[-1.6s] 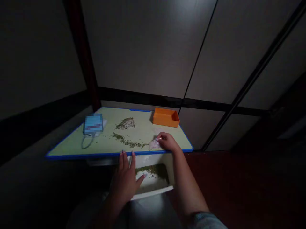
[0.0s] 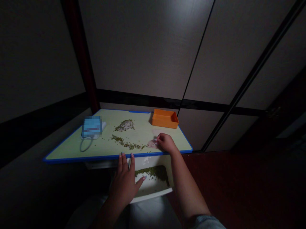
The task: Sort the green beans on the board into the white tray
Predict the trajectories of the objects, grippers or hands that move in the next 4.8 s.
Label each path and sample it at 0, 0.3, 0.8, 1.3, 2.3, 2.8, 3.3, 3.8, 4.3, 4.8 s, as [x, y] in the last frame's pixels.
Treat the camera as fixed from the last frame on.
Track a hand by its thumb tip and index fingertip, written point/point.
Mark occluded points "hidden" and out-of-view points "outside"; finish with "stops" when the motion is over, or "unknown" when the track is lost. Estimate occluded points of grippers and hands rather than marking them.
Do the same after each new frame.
clear pink plastic scraper: [153, 143] [154, 141] [153, 141] [157, 137] [145, 141] [148, 143] [154, 143] [154, 147] stops
right hand: [157, 140]/[157, 141] [159, 138]/[160, 139] [158, 138]/[158, 139] [161, 135]/[162, 135] [149, 137]/[149, 137] [153, 139]/[153, 139] [158, 139]/[158, 140] [156, 141]/[157, 142] [155, 141]/[156, 142] [154, 143]/[155, 143]

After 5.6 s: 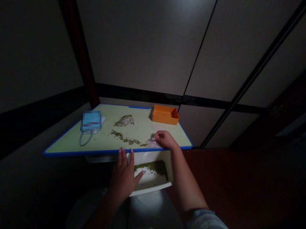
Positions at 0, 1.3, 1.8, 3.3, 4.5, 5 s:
clear pink plastic scraper: [151, 142] [157, 134] [152, 137] [159, 132] [152, 128] [137, 135]
right hand: [154, 140]/[155, 140] [161, 131]/[162, 132] [156, 133]/[158, 135] [163, 130]/[164, 131] [152, 125]/[155, 126] [139, 136]/[138, 136]

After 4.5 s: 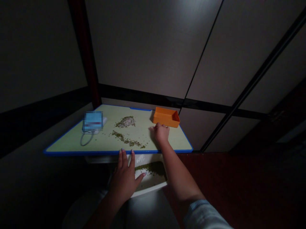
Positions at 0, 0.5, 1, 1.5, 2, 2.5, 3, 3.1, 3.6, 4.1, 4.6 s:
clear pink plastic scraper: [153, 130] [138, 137] [146, 140] [149, 141] [152, 141] [152, 142] [151, 144] [151, 144] [152, 145] [152, 144] [153, 146]
right hand: [153, 127]/[156, 128] [139, 137]/[139, 137] [149, 139]/[147, 140] [153, 138]/[151, 141] [156, 138]/[155, 140] [155, 138]/[154, 142] [154, 140]/[153, 143] [154, 140]/[153, 143] [154, 140]/[154, 144] [154, 140]/[155, 144] [155, 141]/[157, 145]

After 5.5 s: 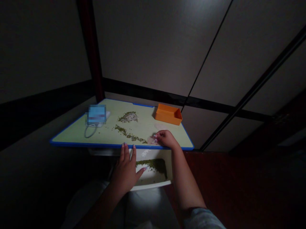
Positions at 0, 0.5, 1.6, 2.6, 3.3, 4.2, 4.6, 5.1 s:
clear pink plastic scraper: [152, 140] [153, 138] [162, 130] [143, 136] [151, 135] [153, 134] [155, 135] [159, 135]
right hand: [155, 136]/[156, 140] [156, 135]/[156, 139] [165, 127]/[165, 130] [146, 135]/[148, 137] [155, 132]/[156, 135] [158, 131]/[158, 133] [162, 131]/[162, 134] [164, 132]/[164, 135]

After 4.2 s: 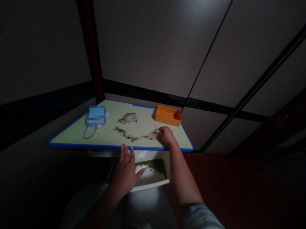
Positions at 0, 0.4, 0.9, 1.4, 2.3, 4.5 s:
clear pink plastic scraper: [153, 135] [155, 136] [159, 136] [159, 133] [160, 134] hidden
right hand: [158, 132]/[158, 134] [161, 132]/[161, 135] [164, 133]/[164, 136] [164, 130]/[164, 133] [165, 131]/[165, 134] unknown

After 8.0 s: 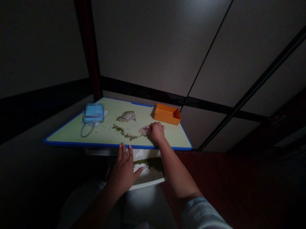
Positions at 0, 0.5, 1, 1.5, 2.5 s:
clear pink plastic scraper: [144, 131] [144, 136] [156, 134] [157, 137] [156, 137]
right hand: [149, 127]/[150, 129] [148, 131]/[148, 133] [161, 132]/[160, 134] stops

